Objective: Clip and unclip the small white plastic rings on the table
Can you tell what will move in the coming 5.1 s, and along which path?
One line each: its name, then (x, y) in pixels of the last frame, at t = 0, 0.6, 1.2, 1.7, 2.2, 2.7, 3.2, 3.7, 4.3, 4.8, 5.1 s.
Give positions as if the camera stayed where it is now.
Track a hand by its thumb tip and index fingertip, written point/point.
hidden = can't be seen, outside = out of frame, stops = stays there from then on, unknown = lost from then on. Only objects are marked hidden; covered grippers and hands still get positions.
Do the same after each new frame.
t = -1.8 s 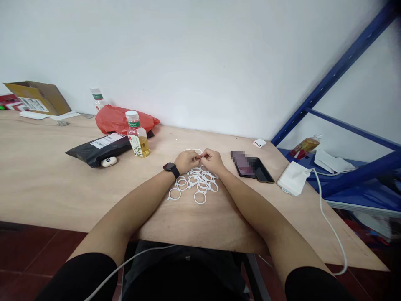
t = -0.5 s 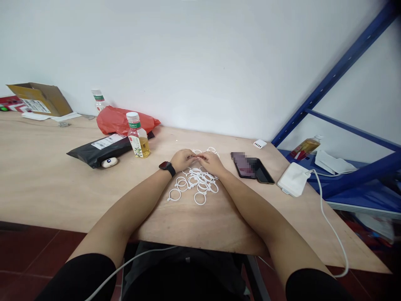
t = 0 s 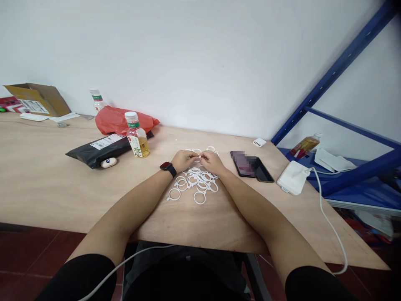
white plastic ring: hidden (203, 168) (204, 168) (199, 157) (197, 156) (197, 151) hidden hidden hidden hidden hidden
white plastic ring: hidden hidden hidden hidden hidden (196, 168) (196, 168) (196, 167) (200, 157) stops
left hand: (199, 157)/(200, 158) (201, 159)/(201, 157) (193, 154)/(194, 152) (198, 156)/(200, 157) (193, 158)/(195, 158) (191, 152)/(193, 151) (195, 158)/(198, 153) (194, 156)/(196, 153) (199, 159)/(198, 154) (200, 159)/(198, 160) (200, 160)/(199, 161)
right hand: (201, 158)/(198, 159) (204, 157)/(201, 158) (211, 163)/(206, 162) (201, 158)/(198, 158) (197, 160)/(193, 161) (202, 157)/(199, 156) (202, 161)/(197, 161) (200, 169)/(195, 169) (200, 161)/(201, 163) (204, 156)/(200, 153) (203, 160)/(201, 158)

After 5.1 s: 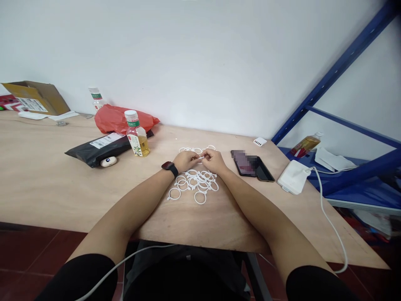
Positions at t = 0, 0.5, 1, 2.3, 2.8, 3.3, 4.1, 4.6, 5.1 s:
white plastic ring: hidden hidden (184, 168) (199, 159) (193, 155) hidden hidden hidden hidden
white plastic ring: hidden hidden hidden hidden (202, 166) (199, 161) (197, 159) hidden hidden
white plastic ring: hidden hidden hidden hidden hidden hidden hidden (204, 168) (198, 163)
left hand: (200, 159)/(200, 161) (200, 160)/(200, 162) (187, 165)/(193, 164) (199, 158)/(198, 159) (192, 152)/(192, 153) (196, 157)/(199, 159) (193, 158)/(197, 159) (194, 157)/(197, 157) (197, 160)/(199, 160)
right hand: (203, 159)/(201, 158) (204, 158)/(201, 162) (207, 154)/(202, 152) (203, 158)/(200, 160) (204, 163)/(199, 161) (201, 158)/(199, 158) (196, 161)/(195, 161) (208, 165)/(206, 165) (202, 160)/(200, 161)

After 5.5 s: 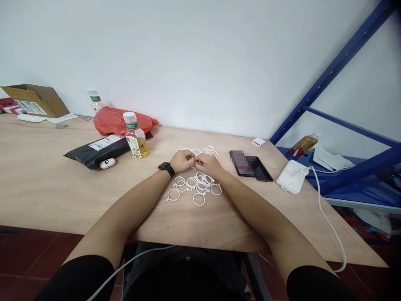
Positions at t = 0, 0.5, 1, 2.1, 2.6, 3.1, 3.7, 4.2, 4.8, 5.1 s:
white plastic ring: hidden (212, 172) (205, 160) (200, 161) (192, 156) hidden hidden hidden hidden hidden
left hand: (192, 160)/(195, 161) (192, 154)/(192, 149) (194, 160)/(199, 155) (199, 160)/(199, 160) (192, 153)/(193, 152) (200, 168)/(201, 166) (196, 170)/(200, 168) (195, 167)/(197, 167) (199, 162)/(196, 165) (201, 163)/(196, 166)
right hand: (196, 162)/(194, 163) (213, 165)/(207, 164) (206, 160)/(207, 159) (202, 160)/(200, 157) (203, 163)/(202, 162) (203, 165)/(201, 166) (203, 163)/(201, 161) (205, 157)/(203, 155) (202, 161)/(199, 160) (202, 162)/(199, 160)

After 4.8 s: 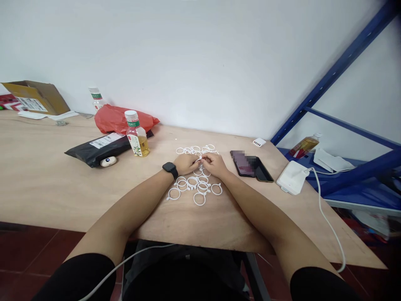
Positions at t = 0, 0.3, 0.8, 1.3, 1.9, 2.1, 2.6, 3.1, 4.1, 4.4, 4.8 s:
white plastic ring: (206, 171) (206, 171) (206, 171) (204, 167) (201, 160) (200, 160) (199, 157) hidden hidden hidden hidden
white plastic ring: hidden hidden (197, 171) (197, 171) (197, 171) (197, 171) (197, 171) (197, 165) (202, 160) hidden hidden
white plastic ring: hidden hidden hidden hidden hidden hidden (203, 179) (203, 179) (203, 179) (202, 178) (200, 160)
left hand: (200, 162)/(196, 165) (201, 162)/(197, 165) (200, 156)/(195, 162) (194, 152)/(193, 154) (197, 158)/(200, 159) (196, 158)/(200, 157) (195, 158)/(201, 153) (196, 163)/(195, 162) (202, 166)/(197, 167) (202, 177)/(201, 176) (200, 159)/(199, 156)

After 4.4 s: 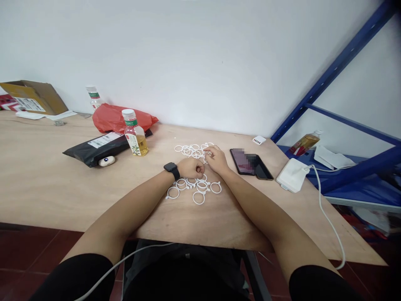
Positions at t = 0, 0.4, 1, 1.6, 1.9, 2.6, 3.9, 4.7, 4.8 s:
white plastic ring: (202, 176) (200, 159) (200, 158) (199, 159) (198, 154) hidden hidden hidden hidden
white plastic ring: hidden hidden hidden hidden (190, 180) (193, 172) (193, 160) stops
left hand: (201, 176)/(201, 174) (199, 158)/(198, 155) (199, 156)/(200, 157) (196, 158)/(200, 159) (194, 155)/(198, 148) (192, 148)/(193, 147) (193, 156)/(194, 153) (189, 159)/(191, 158) (188, 159)/(191, 158)
right hand: (207, 154)/(202, 151) (202, 159)/(198, 153) (201, 157)/(203, 162) (200, 160)/(202, 164) (200, 156)/(202, 157) (194, 170)/(194, 171) (192, 161)/(198, 164) (191, 164)/(197, 167) (190, 164)/(197, 167)

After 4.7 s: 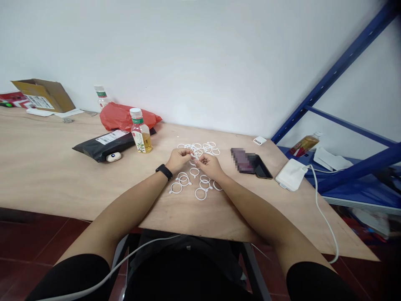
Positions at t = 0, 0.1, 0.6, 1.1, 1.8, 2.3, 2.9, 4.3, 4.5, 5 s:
white plastic ring: (194, 171) (194, 171) (194, 171) (198, 171) (199, 163) (200, 167) (203, 163) hidden hidden hidden
white plastic ring: hidden hidden hidden (205, 178) (205, 178) (205, 178) (205, 178) (201, 158) stops
left hand: (192, 156)/(193, 156) (191, 156)/(193, 156) (193, 155)/(196, 153) (192, 175)/(195, 174) (196, 160)/(196, 162) (198, 163)/(197, 166) (199, 162)/(198, 160) (201, 161)/(201, 163) (200, 158)/(201, 160) (199, 156)/(200, 157)
right hand: (194, 161)/(199, 164) (193, 161)/(199, 164) (195, 160)/(200, 163) (211, 154)/(210, 149) (203, 163)/(201, 161) (204, 166)/(207, 168) (209, 160)/(206, 164) (204, 159)/(200, 151) (204, 159)/(200, 155) (205, 159)/(202, 158)

